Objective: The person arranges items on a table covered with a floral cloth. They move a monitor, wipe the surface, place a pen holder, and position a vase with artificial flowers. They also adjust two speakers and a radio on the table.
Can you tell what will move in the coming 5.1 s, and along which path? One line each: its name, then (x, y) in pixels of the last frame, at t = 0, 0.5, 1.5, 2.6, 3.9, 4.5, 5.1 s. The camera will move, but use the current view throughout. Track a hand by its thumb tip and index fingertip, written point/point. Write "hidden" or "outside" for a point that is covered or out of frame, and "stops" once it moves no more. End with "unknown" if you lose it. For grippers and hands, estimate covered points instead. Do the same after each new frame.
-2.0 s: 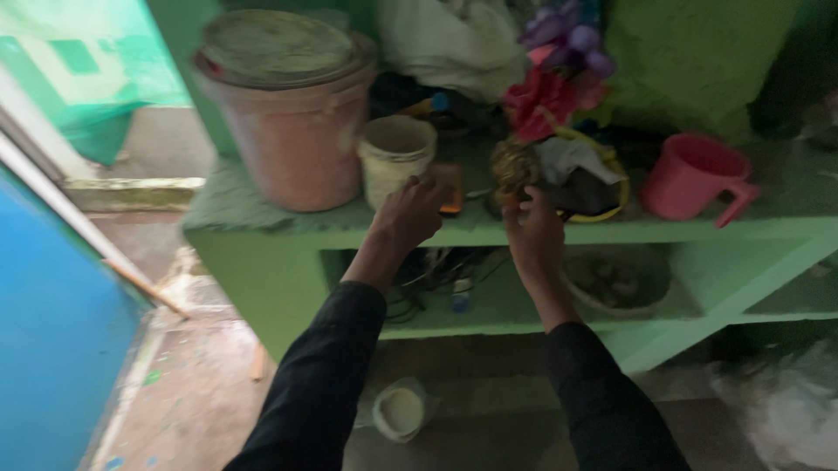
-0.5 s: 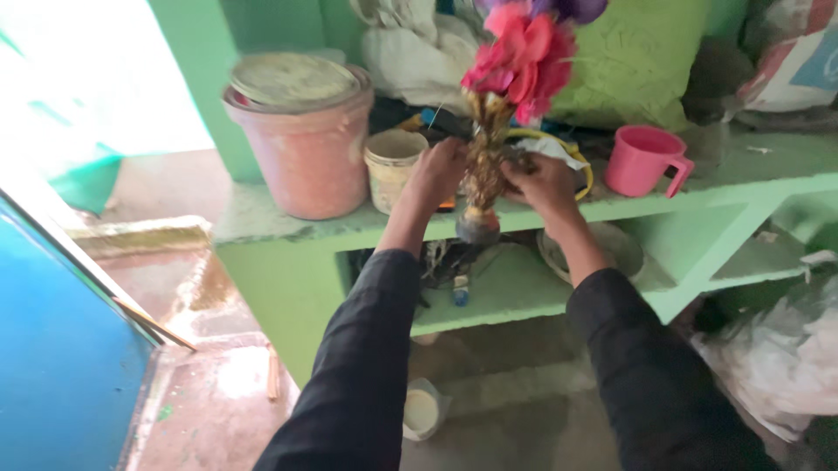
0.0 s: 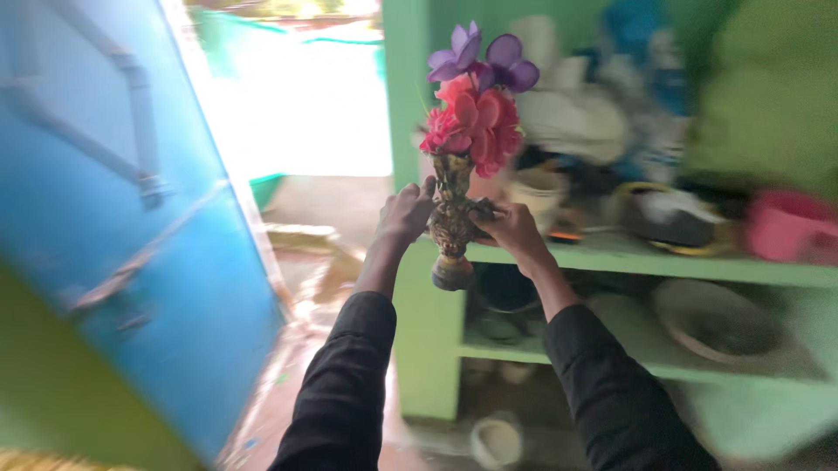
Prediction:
vase with artificial flowers: (452, 209) (174, 282) outside outside outside stops
left hand: (434, 180)/(424, 200) (83, 276)/(109, 295) outside outside outside outside outside
right hand: (474, 215)/(472, 206) (186, 283)/(177, 272) outside outside outside outside outside

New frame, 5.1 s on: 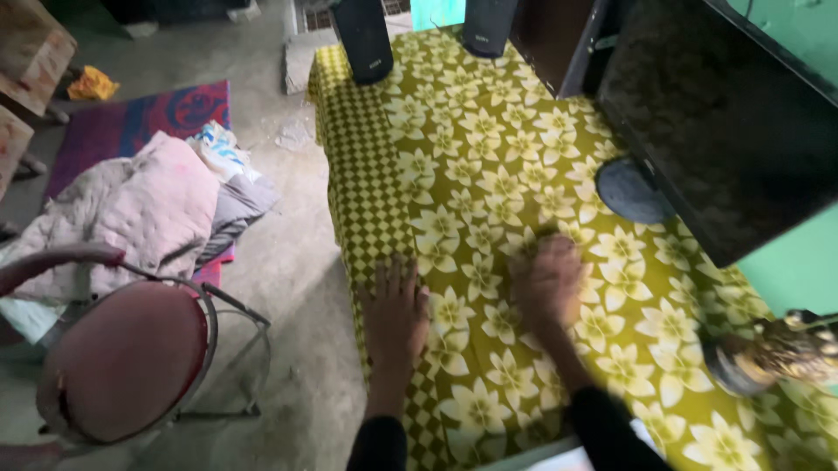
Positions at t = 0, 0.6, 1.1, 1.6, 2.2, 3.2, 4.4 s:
left hand: (426, 283)/(411, 252) (466, 289)/(483, 268) (475, 274)/(490, 246) (359, 216)/(340, 202) (352, 202)/(336, 205) (361, 214)/(335, 190) (405, 210)/(406, 181)
right hand: (507, 259)/(533, 231) (535, 256)/(545, 223) (535, 247)/(547, 220) (477, 206)/(502, 182) (451, 196)/(454, 180) (340, 215)/(330, 186) (441, 238)/(444, 218)

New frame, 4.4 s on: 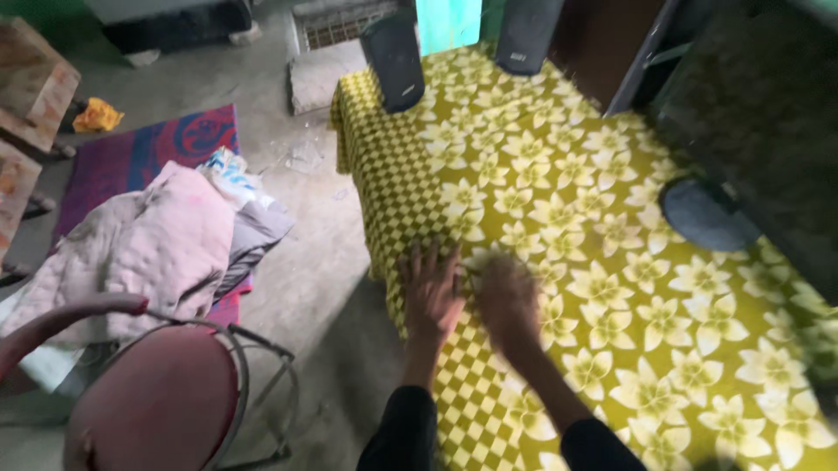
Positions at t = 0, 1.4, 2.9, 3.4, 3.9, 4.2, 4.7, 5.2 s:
left hand: (458, 273)/(456, 239) (463, 266)/(449, 235) (508, 225)/(498, 195) (408, 222)/(403, 187) (498, 187)/(503, 155) (480, 179)/(484, 159) (515, 152)/(526, 127) (456, 133)/(468, 112)
right hand: (497, 295)/(497, 272) (488, 257)/(498, 231) (517, 257)/(528, 229) (618, 222)/(639, 203) (451, 246)/(451, 231) (566, 199)/(566, 192) (462, 194)/(463, 188) (571, 180)/(616, 165)

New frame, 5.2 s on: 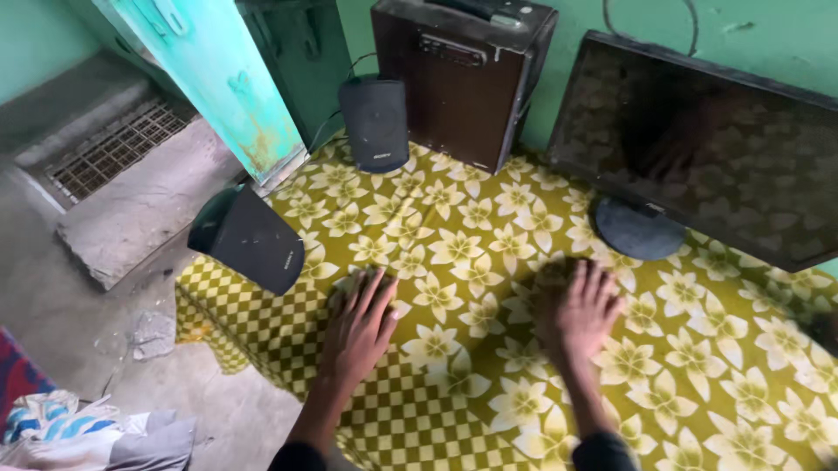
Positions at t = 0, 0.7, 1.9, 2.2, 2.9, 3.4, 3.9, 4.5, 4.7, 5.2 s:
small black speaker: (249, 239) (275, 214) (474, 157) (472, 157) (480, 167) stops
left hand: (399, 309)/(396, 276) (245, 213)/(202, 148) (344, 208)/(345, 177) (367, 202)/(370, 177) (223, 188)/(236, 158) (283, 279)/(305, 250) (176, 207)/(191, 195) (171, 198)/(179, 165) (228, 197)/(250, 169) (200, 182)/(220, 158)
right hand: (539, 286)/(574, 255) (253, 263)/(296, 181) (415, 153)/(496, 125) (412, 152)/(489, 126) (181, 258)/(192, 241) (345, 311)/(376, 297) (134, 266)/(160, 245) (296, 253)/(323, 237) (199, 238)/(221, 223) (273, 285)/(294, 279)

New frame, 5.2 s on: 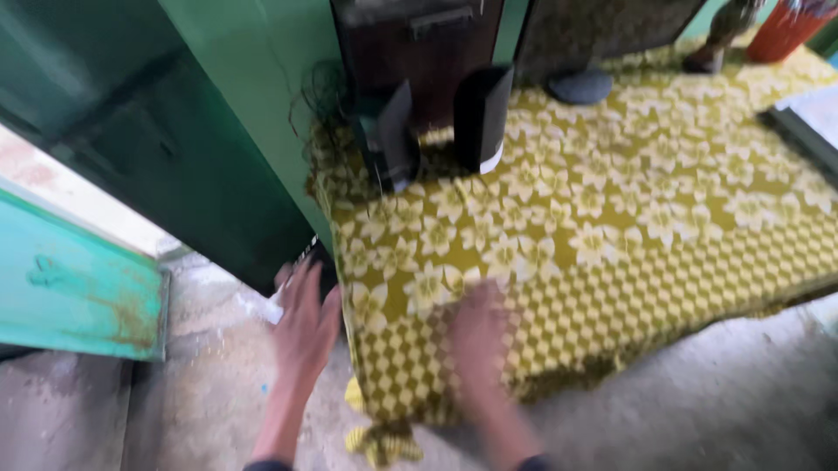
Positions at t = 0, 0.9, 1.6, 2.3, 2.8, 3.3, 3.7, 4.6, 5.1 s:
left hand: (345, 287)/(325, 256) (357, 421)/(362, 420) (338, 416)/(329, 403) (567, 329)/(547, 288) (478, 354)/(455, 313) (391, 271)/(367, 254) (391, 235)/(371, 211) (363, 244)/(353, 224) (362, 204)/(357, 209)
right hand: (473, 309)/(481, 287) (425, 434)/(436, 410) (543, 398)/(542, 401) (603, 298)/(618, 266) (676, 291)/(674, 262) (489, 295)/(489, 278) (385, 340)/(380, 333) (464, 200)/(483, 172) (388, 242)/(384, 238)

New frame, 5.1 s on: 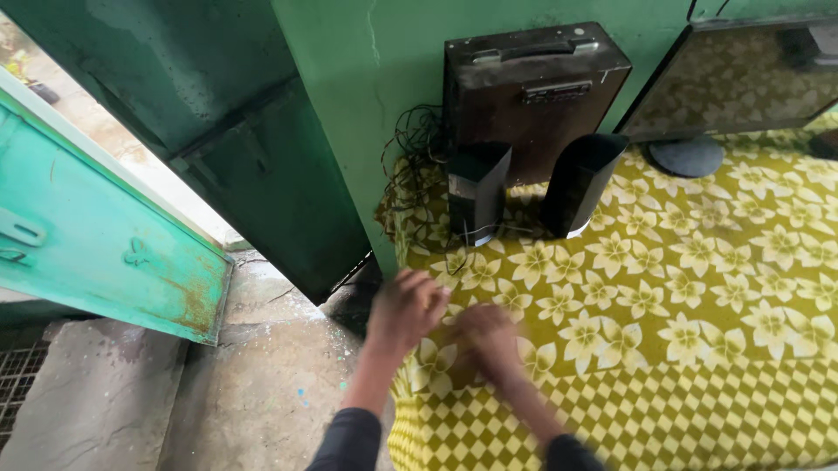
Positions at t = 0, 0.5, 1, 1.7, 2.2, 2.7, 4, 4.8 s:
left hand: (447, 290)/(438, 291) (312, 335)/(302, 327) (461, 345)/(462, 312) (505, 397)/(506, 358) (492, 404)/(496, 364) (647, 358)/(640, 328) (705, 273)/(699, 233) (719, 256)/(714, 227)
right hand: (463, 328)/(460, 324) (374, 354)/(382, 336) (539, 319)/(560, 294) (616, 391)/(640, 357) (597, 394)/(594, 371) (668, 378)/(678, 343) (732, 263)/(735, 232) (797, 271)/(819, 240)

